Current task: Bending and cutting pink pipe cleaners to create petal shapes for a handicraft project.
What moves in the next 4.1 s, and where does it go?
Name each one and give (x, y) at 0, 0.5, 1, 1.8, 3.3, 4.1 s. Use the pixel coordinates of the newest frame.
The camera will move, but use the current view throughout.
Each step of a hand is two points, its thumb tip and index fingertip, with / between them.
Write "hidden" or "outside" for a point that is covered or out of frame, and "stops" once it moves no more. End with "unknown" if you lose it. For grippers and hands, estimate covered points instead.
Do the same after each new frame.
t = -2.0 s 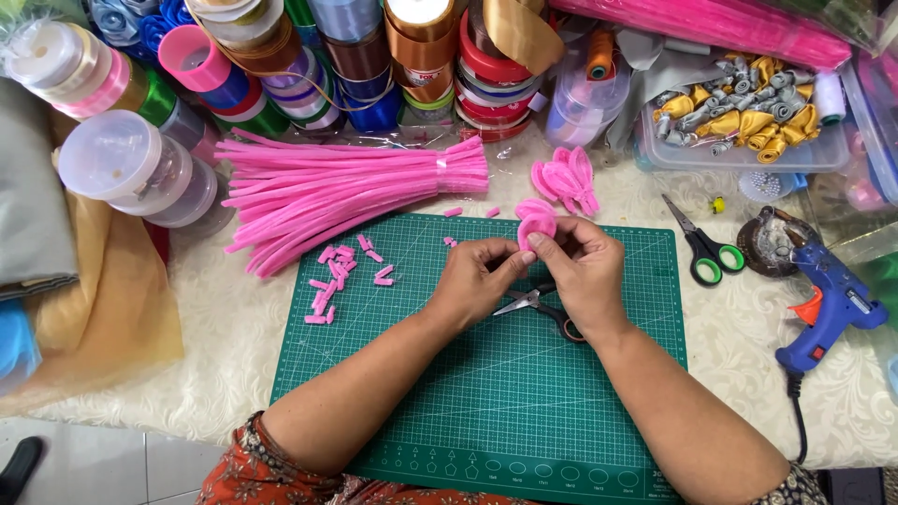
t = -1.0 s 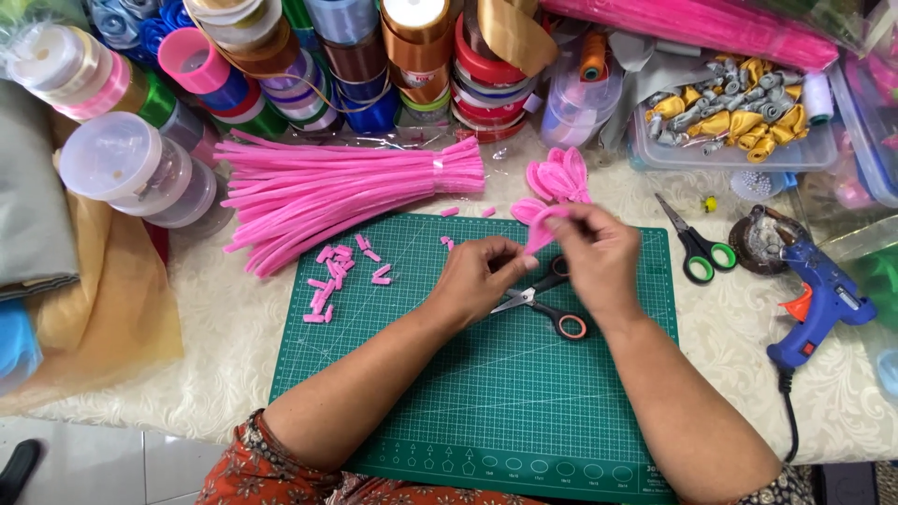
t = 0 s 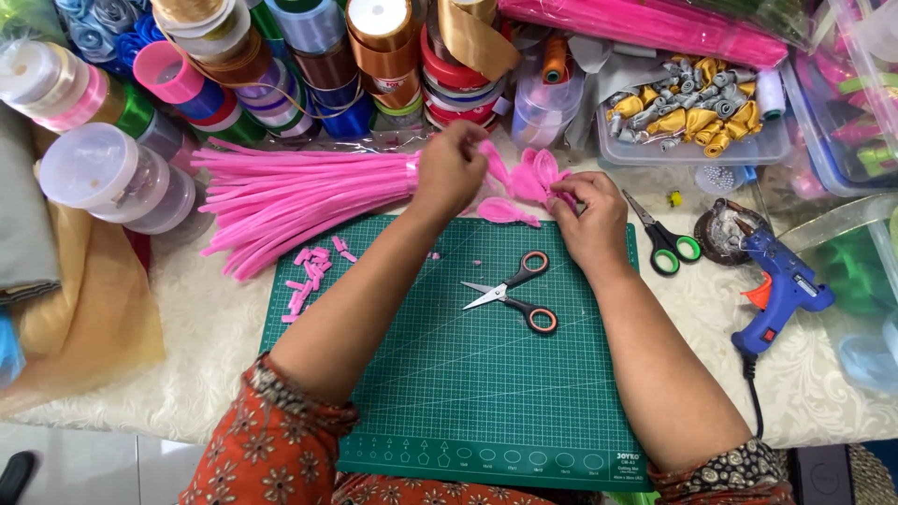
pink pipe cleaner petal: (494, 163) (482, 171) (416, 150) (408, 182) (446, 160) (464, 152)
left hand: (482, 158)/(491, 140) (461, 164)/(467, 130) (462, 159)/(467, 153) (442, 190)/(454, 194) (473, 175)/(446, 79) (471, 164)/(464, 140)
right hand: (551, 200)/(552, 186) (497, 215)/(505, 183) (468, 151)/(465, 144) (457, 181)/(452, 189) (487, 164)/(488, 155) (494, 155)/(496, 154)

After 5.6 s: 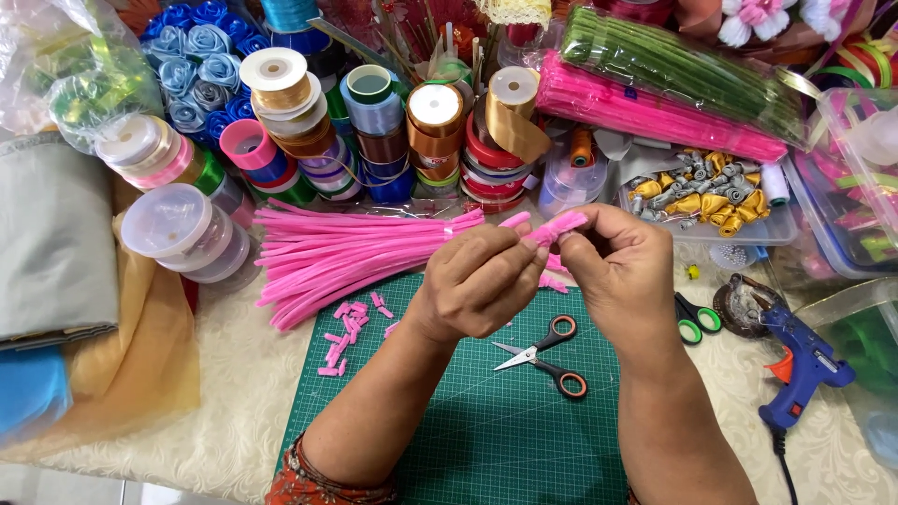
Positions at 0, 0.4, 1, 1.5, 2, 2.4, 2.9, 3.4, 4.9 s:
pink pipe cleaner petal: (542, 233) (544, 235) (542, 228) (551, 230) (545, 232) (542, 236) (540, 234) (534, 230) (521, 227)
left hand: (539, 233)/(534, 267) (540, 229)/(537, 267) (541, 227)/(536, 234) (537, 233)/(544, 252) (539, 228)/(543, 242) (536, 240)/(532, 231) (550, 245)/(536, 228) (548, 236)/(532, 222) (534, 233)/(533, 238)

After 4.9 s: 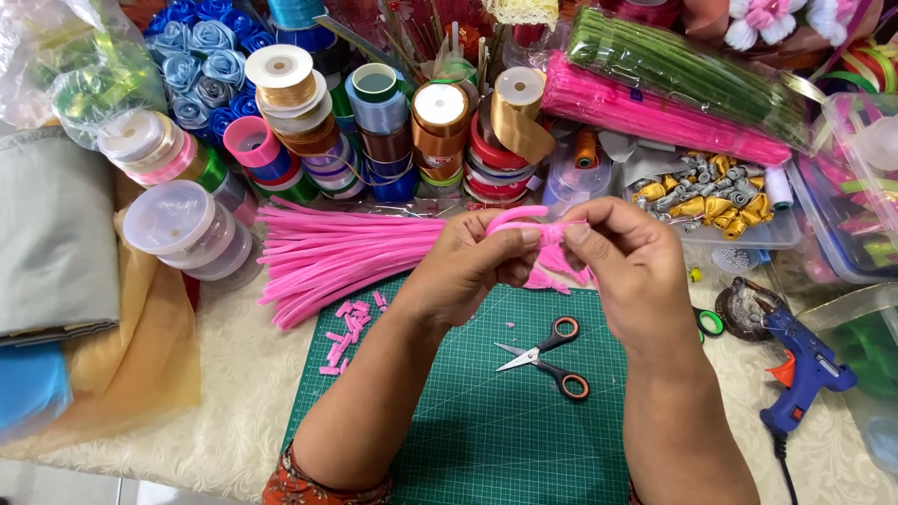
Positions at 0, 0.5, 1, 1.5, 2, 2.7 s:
pink pipe cleaner petal: (528, 227) (507, 239) (492, 231) (487, 239) (494, 213) (502, 229)
left hand: (540, 233)/(539, 238) (540, 260)/(513, 274) (523, 246)/(534, 248) (516, 266)/(500, 271) (528, 213)/(517, 210) (528, 247)/(521, 245)
right hand: (567, 225)/(557, 229) (554, 264)/(546, 248) (529, 244)/(533, 238) (524, 256)/(520, 279) (541, 235)/(530, 241) (555, 246)/(541, 246)

